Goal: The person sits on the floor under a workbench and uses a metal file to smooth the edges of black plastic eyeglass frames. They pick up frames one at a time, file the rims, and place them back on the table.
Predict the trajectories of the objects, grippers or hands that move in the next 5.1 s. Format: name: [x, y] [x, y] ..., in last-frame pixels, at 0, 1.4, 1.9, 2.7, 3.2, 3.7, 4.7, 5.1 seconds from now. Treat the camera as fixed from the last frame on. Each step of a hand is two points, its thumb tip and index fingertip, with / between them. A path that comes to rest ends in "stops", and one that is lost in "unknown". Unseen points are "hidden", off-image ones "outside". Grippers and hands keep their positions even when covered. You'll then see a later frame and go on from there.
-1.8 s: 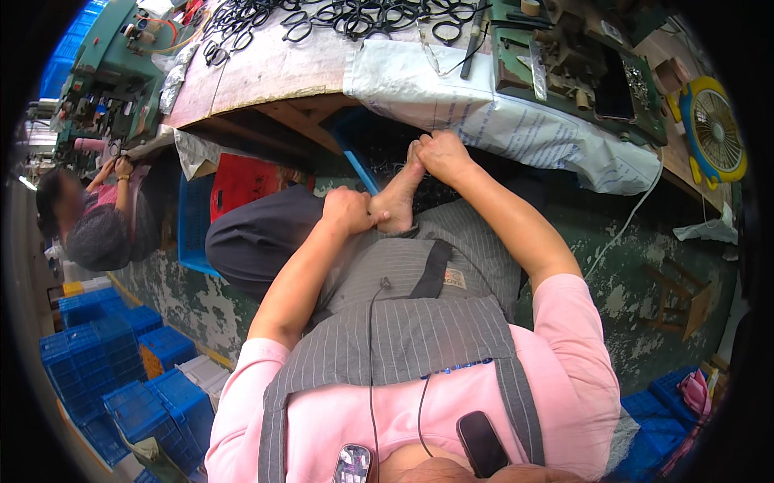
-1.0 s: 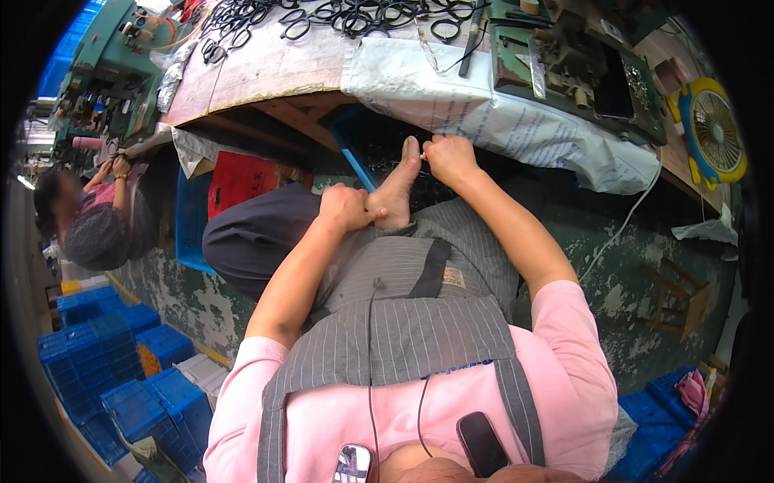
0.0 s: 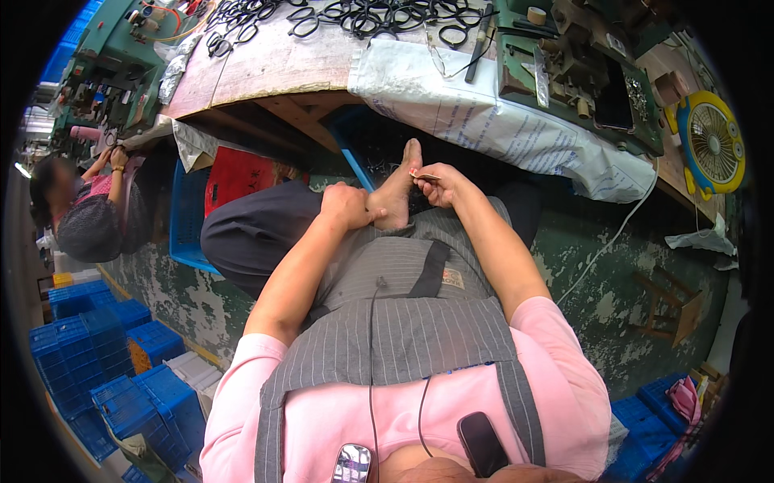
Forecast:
small yellow ointment tube: [424, 178] [418, 208] [421, 193] [416, 199] [443, 201] [462, 208] [530, 209] [516, 212]
left hand: [384, 214]/[357, 206] [383, 217]/[357, 205] [383, 218]/[358, 206] [382, 218]/[356, 205] [364, 209]/[341, 200] [352, 155]/[351, 155] [376, 125]/[374, 130] [371, 136]/[375, 127]
right hand: [411, 171]/[418, 179] [407, 202]/[415, 209] [407, 190]/[416, 198] [402, 197]/[417, 203] [435, 195]/[442, 203] [457, 194]/[456, 199] [519, 199]/[522, 198] [507, 205]/[508, 203]

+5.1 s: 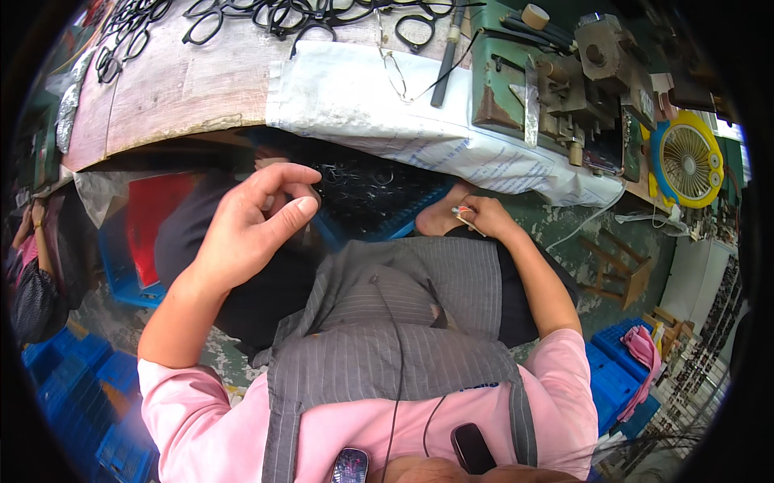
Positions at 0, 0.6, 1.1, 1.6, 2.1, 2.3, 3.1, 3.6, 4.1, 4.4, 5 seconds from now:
small yellow ointment tube: [469, 221] [405, 231] [373, 240] [374, 245] [371, 257] [380, 257] [396, 260] [387, 265] [397, 262] [400, 261] [399, 279]
left hand: [308, 207]/[311, 187] [337, 219]/[354, 241] [341, 215]/[356, 220] [356, 234]/[361, 248] [357, 235]/[365, 242] [364, 254]/[363, 247] [369, 251]/[369, 246] [367, 259]/[363, 247] [386, 266]/[379, 246] [375, 259]/[367, 255] [374, 279]/[370, 268]
right hand: [459, 214]/[460, 210] [405, 229]/[405, 222] [379, 243]/[382, 239] [377, 249]/[382, 247] [375, 260]/[382, 257] [375, 266]/[380, 260] [384, 264]/[386, 260] [374, 268]/[379, 265] [385, 266]/[389, 263] [394, 262]/[401, 260] [386, 272]/[389, 270]

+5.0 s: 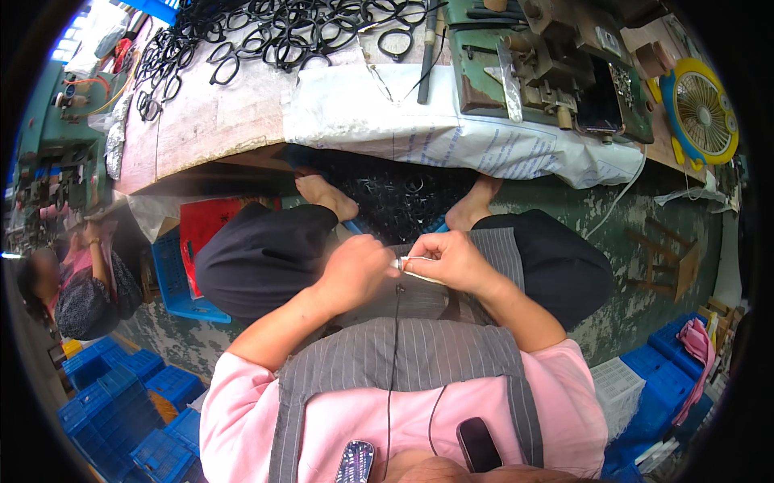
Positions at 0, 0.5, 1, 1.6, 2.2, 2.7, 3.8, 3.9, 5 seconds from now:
small yellow ointment tube: [418, 269] [436, 288] [651, 146] hidden hidden hidden hidden hidden hidden
metal-rimmed eyeglasses: [387, 75] [387, 75] [387, 75] [387, 75] [387, 75] [386, 69] [336, 198] [326, 212] hidden
left hand: [395, 270]/[389, 260] [398, 281]/[406, 260] [307, 235]/[309, 211] [309, 181]/[289, 180] [209, 263]/[212, 231] [253, 211]/[260, 187] [273, 217]/[262, 201] [266, 244]/[254, 226] [122, 473]/[103, 463]
right hand: [406, 263]/[410, 262] [418, 276]/[419, 275] [650, 147]/[652, 146] [598, 262]/[602, 250] [516, 216]/[515, 204] [405, 113]/[410, 108] [455, 164]/[463, 152] [469, 181]/[472, 166] outside

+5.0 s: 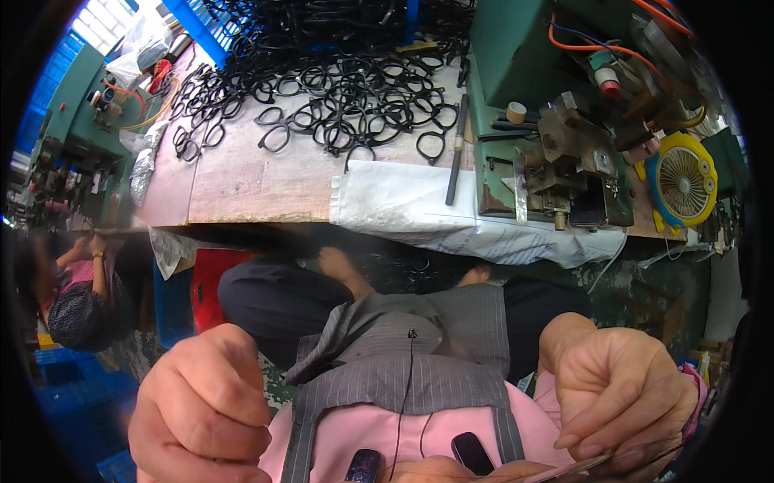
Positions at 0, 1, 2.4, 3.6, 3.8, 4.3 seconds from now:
flat metal file: [457, 150] [461, 132] [459, 206] [409, 245] [398, 229] [401, 236]
black plastic eyeglass frame: hidden hidden [407, 221] [415, 229] stops
left hand: outside [372, 143]/[365, 137] [392, 256]/[397, 256] [410, 258]/[407, 259] [410, 260]/[401, 261] [409, 259]/[400, 261]
right hand: [556, 466]/[603, 462] [444, 176]/[460, 154] [463, 253]/[452, 243] [446, 287]/[433, 251] [441, 279]/[427, 244] [440, 278]/[427, 244]

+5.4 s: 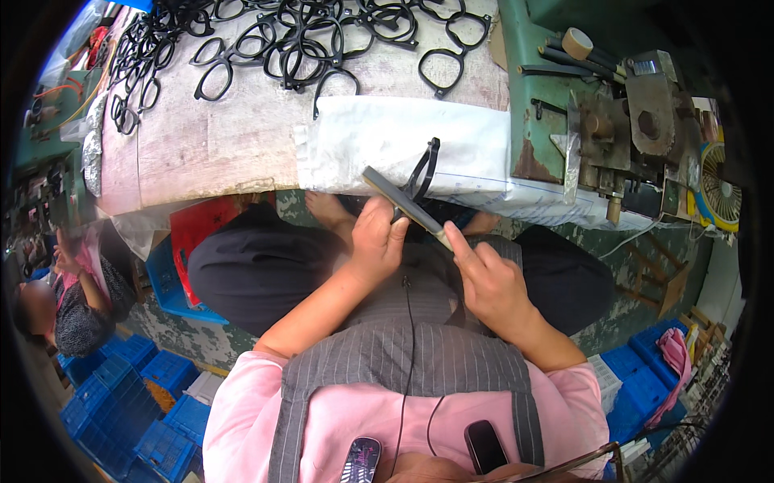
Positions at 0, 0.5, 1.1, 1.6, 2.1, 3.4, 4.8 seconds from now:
flat metal file: [410, 209] [403, 197] [399, 202] [390, 185] [391, 178] [409, 174] [389, 197]
left hand: [409, 217]/[403, 214] [410, 215]/[403, 212] [402, 215]/[400, 207] [408, 216]/[404, 210] [413, 215]/[404, 215] [389, 225]/[376, 220] [390, 214]/[389, 222]
right hand: [463, 262]/[445, 223] [461, 251]/[441, 212] [465, 257]/[443, 221] [455, 243]/[433, 202] [454, 242]/[437, 203] [451, 228]/[466, 218] [441, 247]/[431, 206]

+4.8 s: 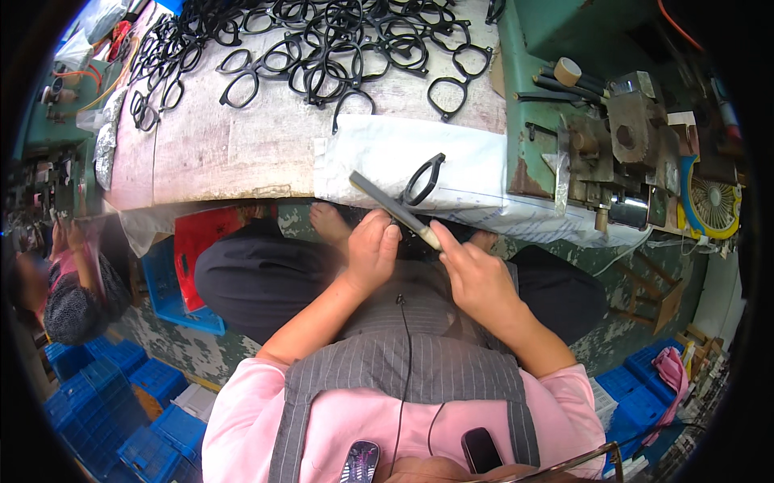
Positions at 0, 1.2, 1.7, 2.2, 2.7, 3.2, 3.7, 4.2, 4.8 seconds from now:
flat metal file: [395, 210] [390, 199] [400, 206] [399, 201] [392, 192] [374, 179] [380, 194] [378, 189] [385, 205]
left hand: [395, 226]/[394, 235] [389, 223]/[391, 218] [387, 221]/[387, 231] [392, 222]/[389, 231] [392, 222]/[388, 233] [392, 224]/[389, 234] [389, 224]/[392, 218] [390, 223]/[393, 213] [393, 226]/[392, 229]
right hand: [442, 259]/[434, 219] [431, 250]/[427, 213] [433, 245]/[413, 248] [431, 236]/[411, 238] [427, 250]/[424, 219] [438, 248]/[419, 212] [441, 253]/[420, 216] [441, 256]/[419, 219] [441, 261]/[420, 224]

